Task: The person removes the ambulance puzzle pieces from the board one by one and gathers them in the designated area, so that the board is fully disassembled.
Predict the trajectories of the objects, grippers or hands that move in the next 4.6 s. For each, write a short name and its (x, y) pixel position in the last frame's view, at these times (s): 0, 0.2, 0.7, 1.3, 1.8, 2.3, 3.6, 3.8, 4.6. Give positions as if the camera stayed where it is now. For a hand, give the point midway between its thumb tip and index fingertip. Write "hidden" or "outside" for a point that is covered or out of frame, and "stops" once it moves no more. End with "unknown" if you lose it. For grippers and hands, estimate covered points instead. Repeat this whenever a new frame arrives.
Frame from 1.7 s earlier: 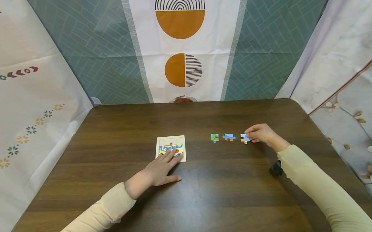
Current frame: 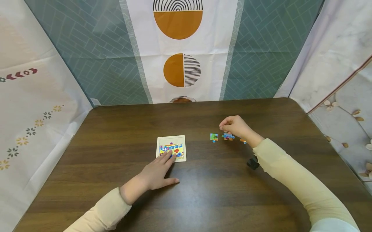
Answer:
yellow and blue puzzle piece with red patch: (179, 148) (179, 148) (179, 148) (179, 148) (179, 148) (179, 148) (179, 147) (178, 147) (190, 141)
right hand: (219, 128) (213, 129) (199, 130) (187, 135) (181, 142) (180, 145) (178, 144) (178, 143) (191, 138)

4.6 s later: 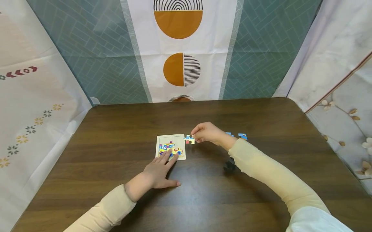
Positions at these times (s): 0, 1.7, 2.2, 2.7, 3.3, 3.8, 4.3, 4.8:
yellow and blue puzzle piece with red patch: (190, 140) (243, 142) (248, 149) (246, 149) stops
right hand: (191, 136) (243, 138) (247, 144) (247, 146) (246, 147) (244, 142) (224, 140) (201, 139)

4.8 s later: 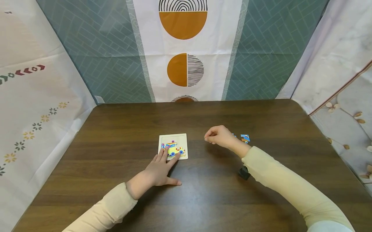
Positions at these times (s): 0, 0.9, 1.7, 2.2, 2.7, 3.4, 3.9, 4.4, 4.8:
yellow puzzle piece with magenta tab: (173, 148) (173, 148) (173, 148) (172, 148) (172, 147) (179, 147) (194, 143) (212, 142) (224, 144)
right hand: (204, 139) (174, 139) (172, 141) (170, 140) (169, 141) (176, 139) (191, 136) (210, 135) (222, 138)

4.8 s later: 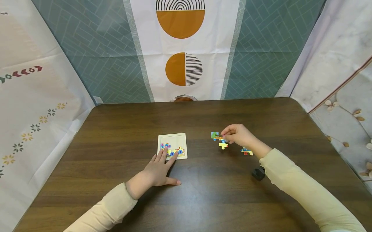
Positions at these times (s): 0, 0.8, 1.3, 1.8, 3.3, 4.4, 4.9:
yellow puzzle piece with magenta tab: (223, 143) (231, 148) stops
right hand: (221, 137) (229, 142) (229, 142) (226, 140) (181, 136) (166, 141) (166, 141)

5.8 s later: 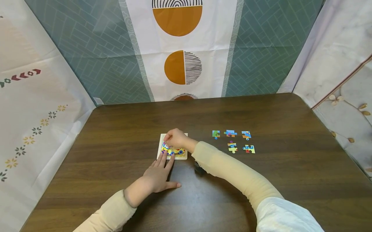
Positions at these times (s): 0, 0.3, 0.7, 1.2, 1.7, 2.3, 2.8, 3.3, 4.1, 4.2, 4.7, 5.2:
puzzle piece with cartoon eyes: (166, 147) (167, 146) (168, 145) (173, 145) (186, 146) (203, 144) (215, 144) (219, 147) stops
right hand: (164, 144) (163, 143) (165, 141) (170, 141) (183, 141) (202, 140) (214, 140) (218, 143) (214, 142) (212, 142) (196, 144) (186, 145)

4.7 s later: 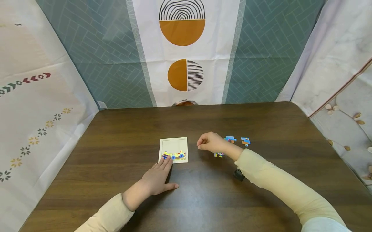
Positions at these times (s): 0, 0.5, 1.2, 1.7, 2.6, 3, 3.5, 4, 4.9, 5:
corner puzzle piece with blue wheel: (181, 155) (181, 155) (181, 155) (181, 155) (182, 154) (190, 153) (207, 152) (223, 156) (247, 165) (249, 166)
right hand: (197, 148) (187, 149) (180, 150) (180, 150) (181, 150) (188, 149) (206, 148) (222, 152) (245, 161) (247, 162)

